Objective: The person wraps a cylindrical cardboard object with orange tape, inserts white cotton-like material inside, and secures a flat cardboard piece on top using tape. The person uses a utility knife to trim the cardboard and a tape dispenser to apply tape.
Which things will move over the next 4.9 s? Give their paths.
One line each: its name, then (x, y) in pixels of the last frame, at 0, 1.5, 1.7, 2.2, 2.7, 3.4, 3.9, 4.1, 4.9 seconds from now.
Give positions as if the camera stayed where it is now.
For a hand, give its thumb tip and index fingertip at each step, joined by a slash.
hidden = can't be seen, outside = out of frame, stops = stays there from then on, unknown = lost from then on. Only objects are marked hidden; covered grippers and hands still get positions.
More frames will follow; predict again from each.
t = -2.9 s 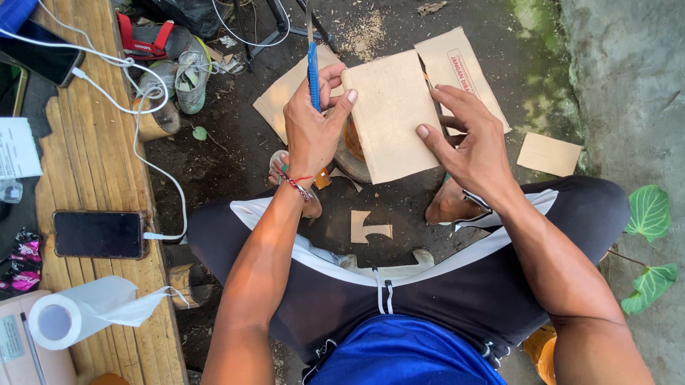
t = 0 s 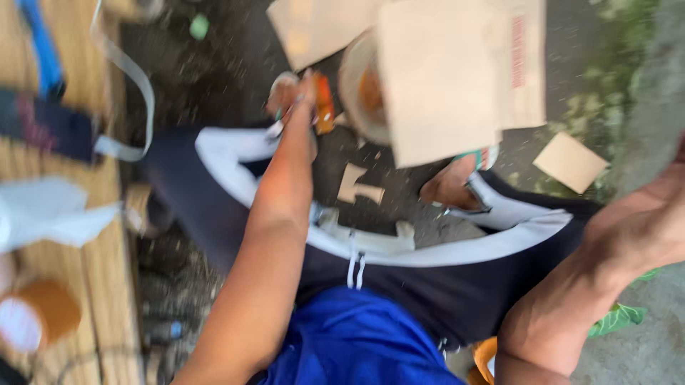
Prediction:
orange tape dispenser: (319, 103) (391, 277) (396, 290) (385, 278) (275, 179) (327, 109) (332, 108) (330, 115) outside
flat square cardboard piece: (441, 80) (441, 80) (441, 80) (441, 80) (441, 80) (423, 85) (443, 81) (439, 75) (464, 62)
tape-wrapped cardboard cylinder: (371, 91) (371, 91) (371, 91) (371, 91) hidden hidden (384, 116) (385, 114) (387, 106)
left hand: (311, 64)/(301, 80) (339, 349)/(361, 278) (366, 349)/(367, 286) (350, 316)/(340, 270) (260, 189)/(262, 161) (314, 117)/(302, 131) (324, 112)/(302, 123) (327, 117)/(306, 133) outside
right hand: (682, 165)/outside (360, 279)/(370, 230) (368, 285)/(384, 227) (457, 271)/(439, 247) (590, 74)/(578, 71) (450, 70)/(445, 56) (419, 20)/outside (369, 67)/(439, 5) (417, 123)/(411, 22)

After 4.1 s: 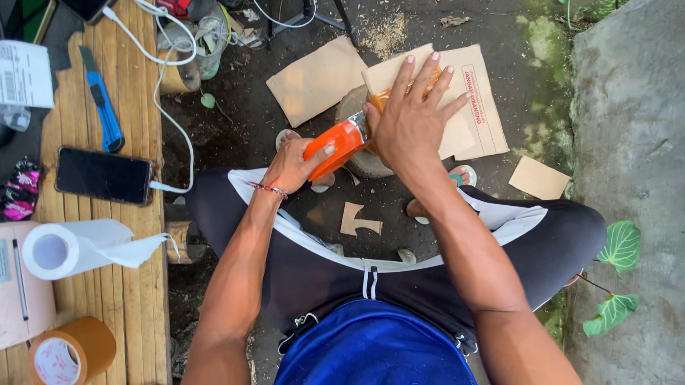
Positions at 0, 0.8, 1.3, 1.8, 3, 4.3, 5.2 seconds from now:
orange tape dispenser: (336, 145) (319, 22) (348, 63) (348, 60) (368, 163) (322, 126) (341, 62)
flat square cardboard piece: (417, 107) (434, 93) (438, 81) (435, 69) (438, 70) (438, 65) (419, 75)
tape-wrapped cardboard cylinder: (381, 139) (381, 133) (395, 132) (398, 129) (404, 134) (398, 131) (409, 134)
left hand: (333, 148)/(315, 165) (352, 50)/(336, 59) (384, 85)/(369, 91) (383, 76)/(369, 89) (351, 181)/(346, 177) (329, 137)/(315, 145) (396, 77)/(371, 73)
right hand: (363, 108)/(410, 61) (406, 146)/(393, 72) (451, 144)/(401, 90) (453, 141)/(387, 77) (431, 76)/(435, 75) (396, 135)/(407, 67) (417, 120)/(421, 69)

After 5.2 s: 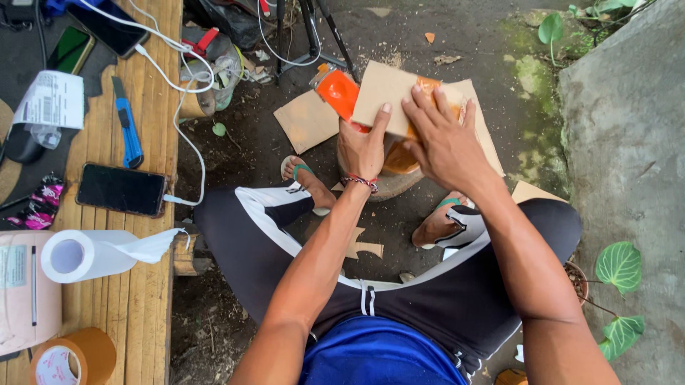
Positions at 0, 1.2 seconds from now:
orange tape dispenser: (338, 94) (360, 142)
flat square cardboard piece: (407, 105) (427, 82)
tape-wrapped cardboard cylinder: (400, 156) (404, 128)
left hand: (386, 106)/(365, 103) (368, 158)/(359, 148)
right hand: (407, 143)/(409, 100) (428, 135)/(441, 90)

